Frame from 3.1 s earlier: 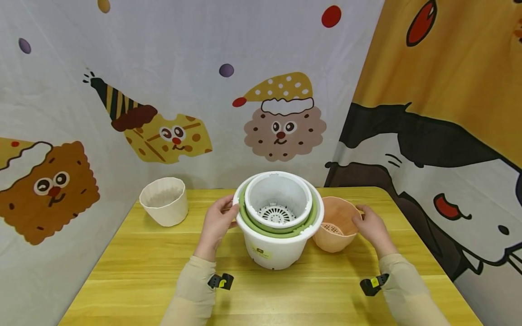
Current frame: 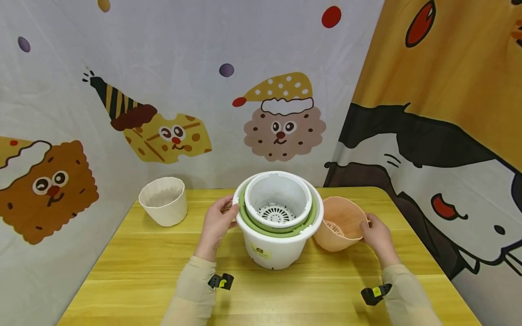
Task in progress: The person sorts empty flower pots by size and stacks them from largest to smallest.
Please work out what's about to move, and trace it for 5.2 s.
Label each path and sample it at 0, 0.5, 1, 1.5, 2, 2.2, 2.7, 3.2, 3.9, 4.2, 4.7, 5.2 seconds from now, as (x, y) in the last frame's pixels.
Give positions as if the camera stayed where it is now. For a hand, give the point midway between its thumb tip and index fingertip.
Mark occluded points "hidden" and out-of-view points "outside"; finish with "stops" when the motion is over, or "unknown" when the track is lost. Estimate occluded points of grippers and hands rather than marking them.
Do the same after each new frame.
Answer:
peach plastic flower pot: (339, 225) (342, 224) (345, 224) (345, 226) (346, 227) (346, 228) (345, 229) (349, 225) (353, 217) (354, 216) (356, 213) (357, 211)
right hand: (366, 220) (368, 222) (371, 224) (373, 226) (374, 228) (374, 228) (373, 227) (378, 224) (382, 217) (383, 215) (386, 213) (389, 211)

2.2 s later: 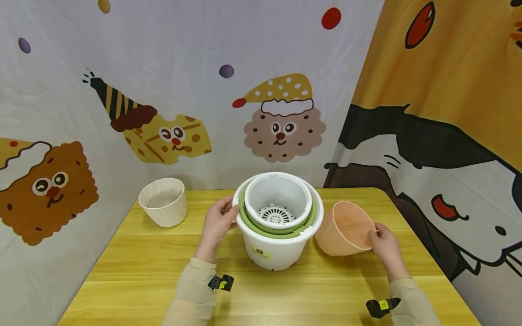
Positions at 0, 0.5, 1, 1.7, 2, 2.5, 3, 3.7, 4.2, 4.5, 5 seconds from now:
peach plastic flower pot: (346, 229) (346, 230) (349, 226) (353, 218) (354, 217) (356, 214) (357, 212) (362, 207) (363, 200) (362, 195) (361, 186)
right hand: (374, 229) (373, 228) (378, 225) (382, 218) (383, 216) (387, 214) (389, 212) (395, 207) (397, 198) (398, 193) (397, 183)

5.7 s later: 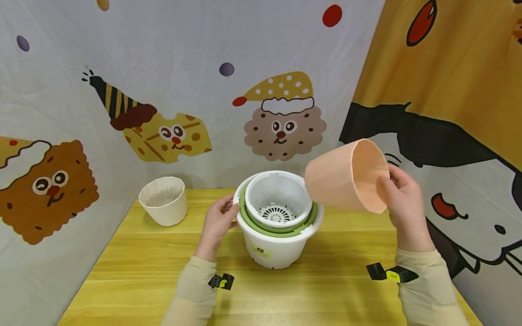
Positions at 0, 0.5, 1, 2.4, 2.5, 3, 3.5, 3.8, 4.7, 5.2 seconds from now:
peach plastic flower pot: (347, 177) (335, 174) (326, 174) (302, 181) (301, 182) (298, 185) (294, 187) (292, 188) (288, 190) (286, 191)
right hand: (381, 168) (367, 165) (359, 162) (329, 165) (328, 166) (324, 168) (319, 170) (317, 171) (312, 174) (308, 176)

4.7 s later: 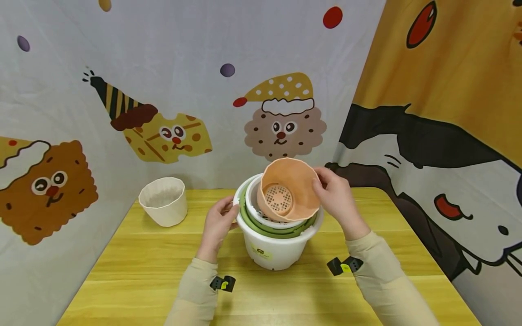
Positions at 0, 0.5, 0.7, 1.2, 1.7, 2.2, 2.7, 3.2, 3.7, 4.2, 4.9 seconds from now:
peach plastic flower pot: (288, 190) (286, 192) (285, 192) (283, 193) (283, 193) (283, 193) (278, 198) stops
right hand: (312, 175) (309, 176) (308, 177) (307, 178) (307, 180) (307, 181) (311, 179) (313, 180) (321, 183) (327, 187) (327, 194)

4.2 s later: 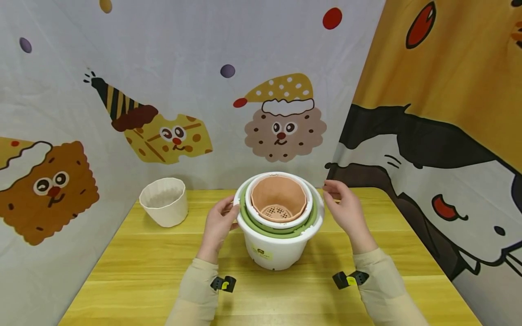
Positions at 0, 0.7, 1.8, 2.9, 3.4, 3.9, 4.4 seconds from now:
left hand: (239, 202) (238, 202) (238, 201) (237, 211) (232, 216) (224, 223) (215, 231)
right hand: (327, 188) (326, 194) (321, 203) stops

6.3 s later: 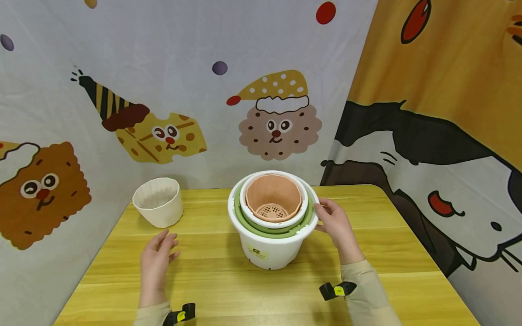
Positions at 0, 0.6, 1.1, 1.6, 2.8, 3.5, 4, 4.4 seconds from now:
left hand: (169, 233) (165, 230) (160, 225) (153, 219) (137, 210) (141, 208) (146, 208) (146, 210)

